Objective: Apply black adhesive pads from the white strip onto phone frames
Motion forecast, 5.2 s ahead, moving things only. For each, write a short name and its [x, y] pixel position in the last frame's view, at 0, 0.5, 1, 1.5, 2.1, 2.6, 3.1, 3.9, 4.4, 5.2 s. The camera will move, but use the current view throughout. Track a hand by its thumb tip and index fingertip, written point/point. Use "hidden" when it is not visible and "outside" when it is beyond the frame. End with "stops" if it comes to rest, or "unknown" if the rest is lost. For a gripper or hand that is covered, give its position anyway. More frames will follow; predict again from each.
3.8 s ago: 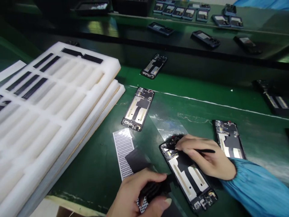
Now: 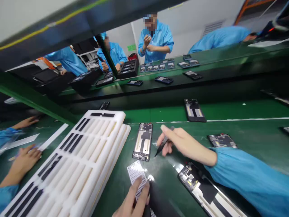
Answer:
black tweezers: [163, 143] [158, 165] [168, 180] [172, 184] [186, 133] [173, 130] [175, 132] [177, 133] [179, 145] [192, 124]
small black plastic module: hidden hidden [139, 208] [145, 211] [127, 186] hidden hidden [156, 156] [162, 163] [151, 164]
right hand: [159, 129]/[158, 150] [151, 164]/[150, 173] [162, 177]/[150, 179] [163, 182]/[149, 184] [172, 136]/[165, 138] [166, 126]/[169, 135] [169, 128]/[171, 137] [173, 128]/[171, 141] [174, 141]/[170, 151] [185, 122]/[181, 128]

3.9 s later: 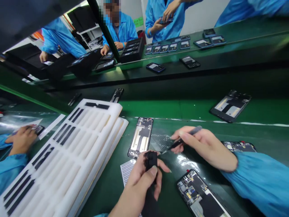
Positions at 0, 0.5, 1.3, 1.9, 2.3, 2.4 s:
black tweezers: [182, 139] [182, 160] [209, 138] outside outside outside
small black plastic module: [151, 163] [157, 176] [144, 174] hidden hidden hidden
left hand: [155, 165]/[158, 154] [161, 177]/[167, 165] [146, 177]/[154, 170] outside outside outside
right hand: [177, 134]/[172, 147] [175, 154]/[169, 166] [198, 133]/[188, 140] outside outside outside

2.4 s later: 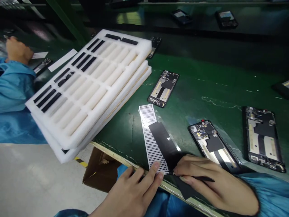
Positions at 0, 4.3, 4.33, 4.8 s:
black phone frame: hidden [223, 68] [220, 67] [201, 48]
right hand: [185, 178]/[175, 181] [208, 60]/[214, 55] [201, 58]/[206, 54] [204, 61]/[206, 58]

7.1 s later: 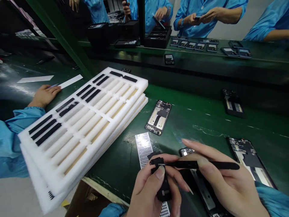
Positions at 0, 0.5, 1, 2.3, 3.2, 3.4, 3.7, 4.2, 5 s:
black tweezers: [201, 165] [202, 148] [196, 213] outside [216, 132] [215, 130] [206, 124] stops
small black plastic module: [161, 177] [116, 171] hidden hidden hidden hidden hidden hidden [171, 134]
left hand: [161, 168]/[175, 157] [122, 166]/[124, 154] outside outside [148, 162]/[164, 152] [161, 151]/[173, 144] [162, 137]/[175, 130] [163, 136]/[176, 130] [179, 135]/[178, 137]
right hand: [195, 160]/[180, 143] [201, 139]/[192, 153] [191, 216]/outside [198, 214]/[186, 206] [213, 127]/[206, 136] [213, 124]/[205, 135] [204, 118]/[196, 126] [201, 121]/[196, 132] [202, 121]/[197, 130]

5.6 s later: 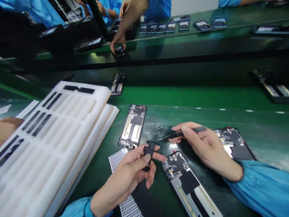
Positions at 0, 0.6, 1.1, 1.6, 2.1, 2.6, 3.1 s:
black tweezers: [182, 134] [184, 150] [185, 156] [197, 153] outside outside outside
small black plastic module: [149, 154] [152, 164] [152, 167] [126, 198] hidden hidden hidden
left hand: [153, 153]/[160, 150] [155, 161]/[164, 163] [154, 162]/[165, 165] [131, 212]/[137, 180] outside outside outside
right hand: [179, 130]/[172, 142] [177, 146]/[168, 155] [180, 153]/[170, 155] [186, 163]/[175, 170] outside outside outside

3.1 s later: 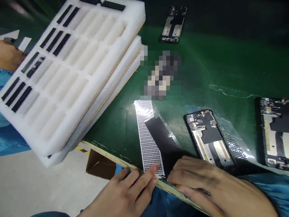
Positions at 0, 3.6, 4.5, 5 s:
black tweezers: [194, 188] outside hidden hidden
right hand: [178, 187]/[171, 193] outside/[275, 113] [250, 148]/[256, 152] [270, 139]/[266, 146]

